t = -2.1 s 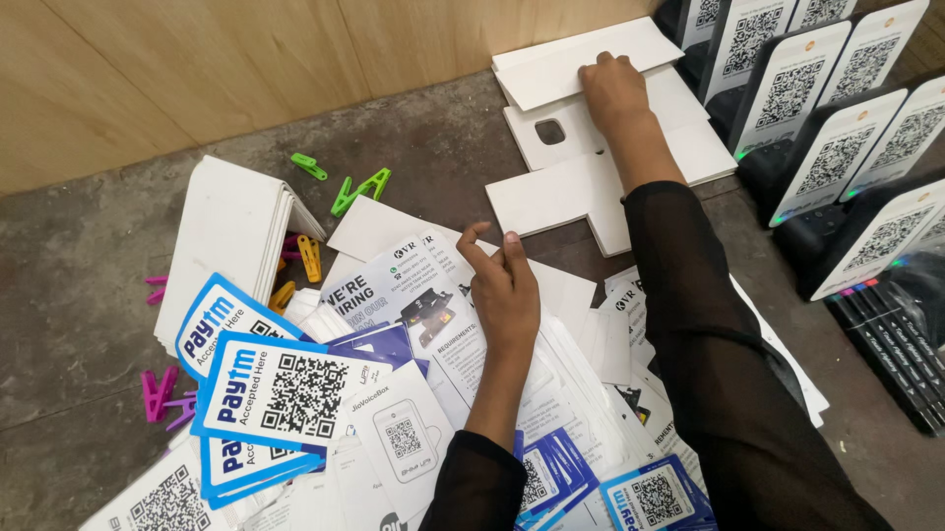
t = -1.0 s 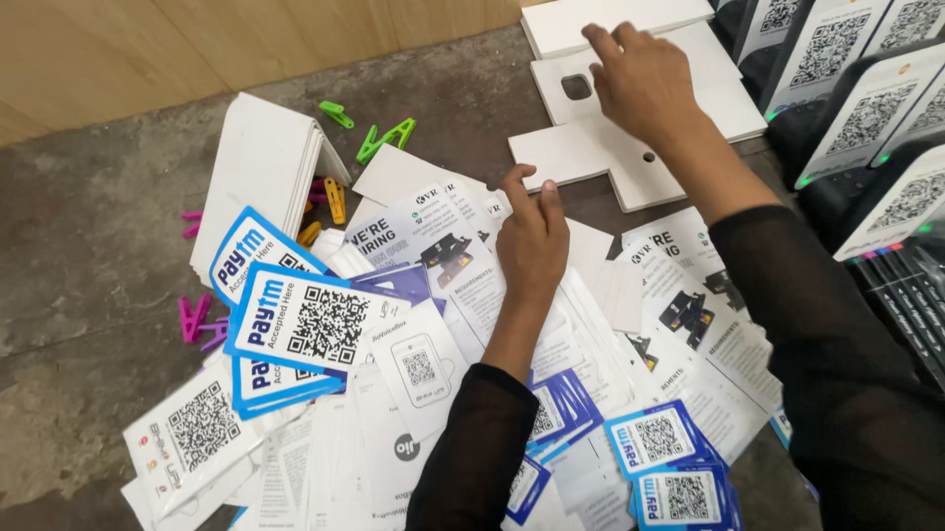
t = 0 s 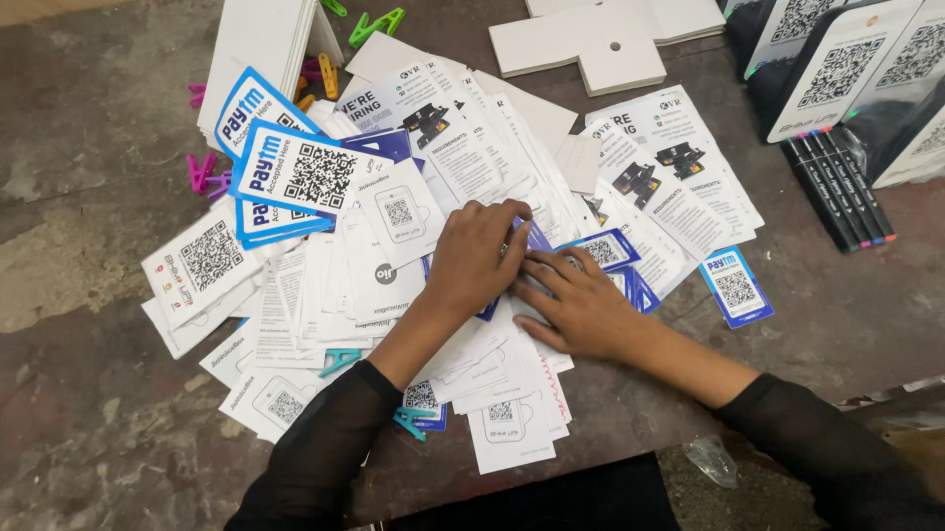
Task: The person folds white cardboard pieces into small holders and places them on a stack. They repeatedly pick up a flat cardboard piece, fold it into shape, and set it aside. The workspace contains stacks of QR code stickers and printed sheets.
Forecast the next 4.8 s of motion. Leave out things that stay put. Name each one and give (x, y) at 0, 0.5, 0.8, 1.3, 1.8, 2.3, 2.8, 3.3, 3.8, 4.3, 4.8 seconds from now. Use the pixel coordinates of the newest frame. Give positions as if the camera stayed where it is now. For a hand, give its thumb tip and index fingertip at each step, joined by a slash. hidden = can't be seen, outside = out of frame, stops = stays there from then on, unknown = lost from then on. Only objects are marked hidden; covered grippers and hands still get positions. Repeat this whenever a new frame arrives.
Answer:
left hand: (524, 227)/(524, 216) (506, 242)/(514, 226) (507, 244)/(513, 235) (525, 256)/(521, 223) (530, 261)/(530, 224) (524, 258)/(529, 226) (524, 265)/(528, 230) (525, 260)/(526, 229) (547, 166)/(550, 141) (526, 184)/(535, 166) (524, 185)/(544, 155)
right hand: (519, 320)/(516, 283) (527, 286)/(524, 264) (564, 242)/(574, 214) (570, 226)/(581, 209) (587, 209)/(600, 167) (691, 178)/(753, 163) (691, 179)/(743, 170) (599, 213)/(610, 188) (551, 255)/(557, 191) (550, 278)/(546, 213) (553, 144)/(562, 102)

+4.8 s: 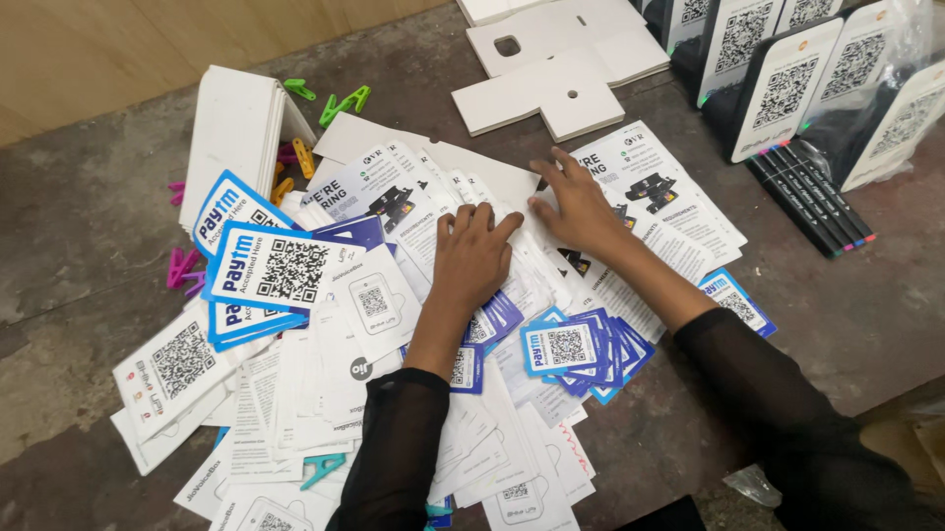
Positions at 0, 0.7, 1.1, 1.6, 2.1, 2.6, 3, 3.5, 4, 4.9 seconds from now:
white T-shaped cardboard pieces: (440, 155) (455, 151) (453, 136) (460, 126) (538, 120) (451, 144) (439, 142) (445, 142) (451, 144) (465, 170)
left hand: (505, 245)/(520, 215) (502, 246)/(515, 214) (499, 241)/(512, 206) (497, 241)/(512, 212) (459, 198)/(450, 173) (430, 193)/(386, 160) (426, 193)/(415, 173) (434, 190)/(421, 167) (434, 193)/(424, 173) (450, 200)/(454, 199)
right hand: (528, 202)/(531, 163) (525, 211)/(534, 189) (531, 204)/(527, 184) (553, 181)/(544, 165) (613, 151)/(617, 129) (568, 176)/(563, 151) (561, 183)/(554, 156) (570, 175)/(564, 147) (576, 179)/(569, 152) (473, 264)/(469, 215)

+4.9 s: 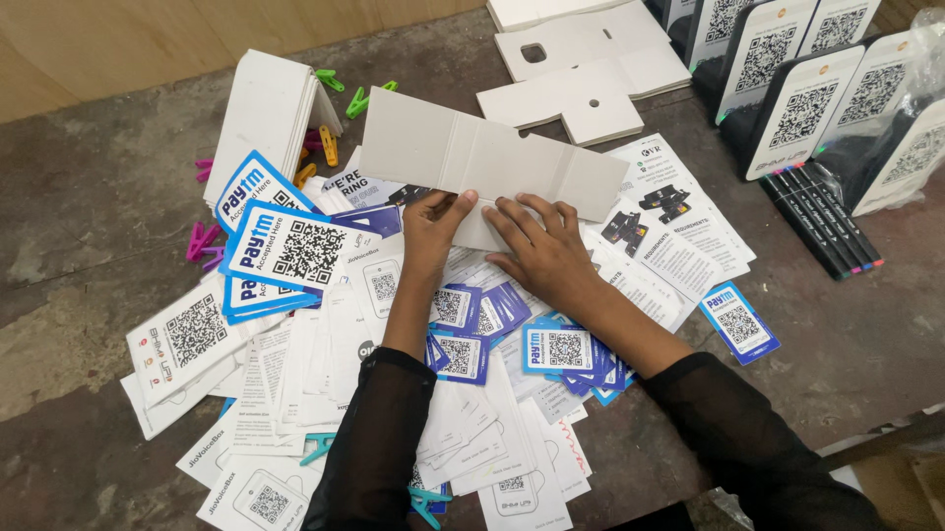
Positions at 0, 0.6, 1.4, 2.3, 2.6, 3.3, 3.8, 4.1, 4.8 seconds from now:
white T-shaped cardboard pieces: (490, 165) (532, 107) (578, 88) (581, 86) (582, 89) (585, 97) stops
white T-shaped cardboard pieces: hidden hidden (549, 212) (549, 212) (549, 212) (541, 204) (542, 203) (547, 204) (584, 108)
left hand: (472, 195)/(475, 196) (474, 192)/(477, 181) (472, 193)/(473, 181) (473, 194)/(476, 187) (476, 197)/(479, 187) (540, 251)/(539, 222) (543, 251)/(538, 217) (540, 244)/(536, 220) (524, 233)/(522, 225)
right hand: (489, 259)/(490, 210) (567, 187)/(536, 149) (624, 137)/(582, 93) (606, 149)/(579, 99) (612, 149)/(582, 101) (554, 204)/(562, 181) (538, 216)/(567, 194) (548, 206)/(561, 190) (653, 162)/(662, 153)

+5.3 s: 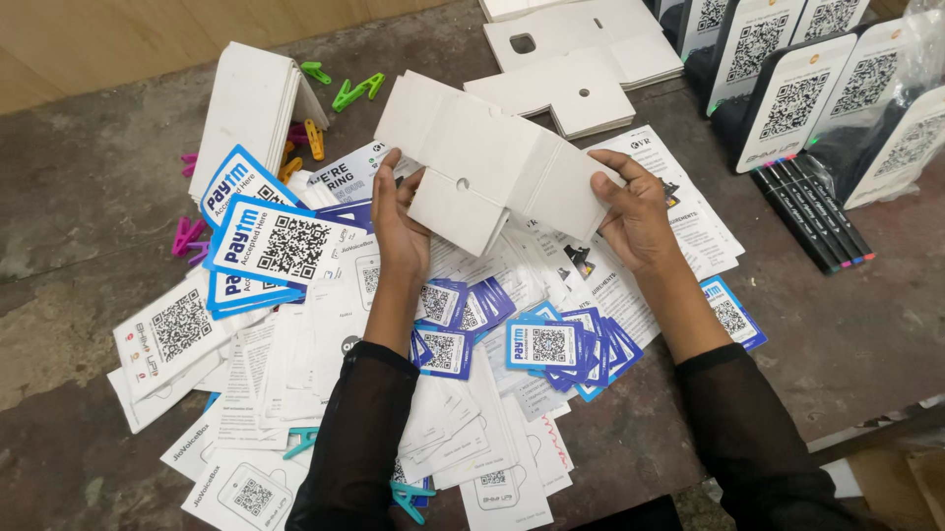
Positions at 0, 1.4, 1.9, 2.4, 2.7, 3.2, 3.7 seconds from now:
white T-shaped cardboard pieces: (495, 162) (463, 154) (467, 171) (476, 177) (472, 181) (480, 157) (531, 71)
left hand: (385, 170)/(403, 149) (428, 182)/(423, 153) (443, 188)/(456, 182) (453, 186)/(466, 181) (456, 189)/(467, 185) (463, 195)/(471, 183) (473, 203)/(480, 170)
right hand: (599, 175)/(592, 155) (592, 167)/(584, 163) (597, 159)/(590, 152) (497, 242)/(487, 209) (480, 267)/(471, 219) (517, 233)/(480, 193) (579, 145)/(538, 96)

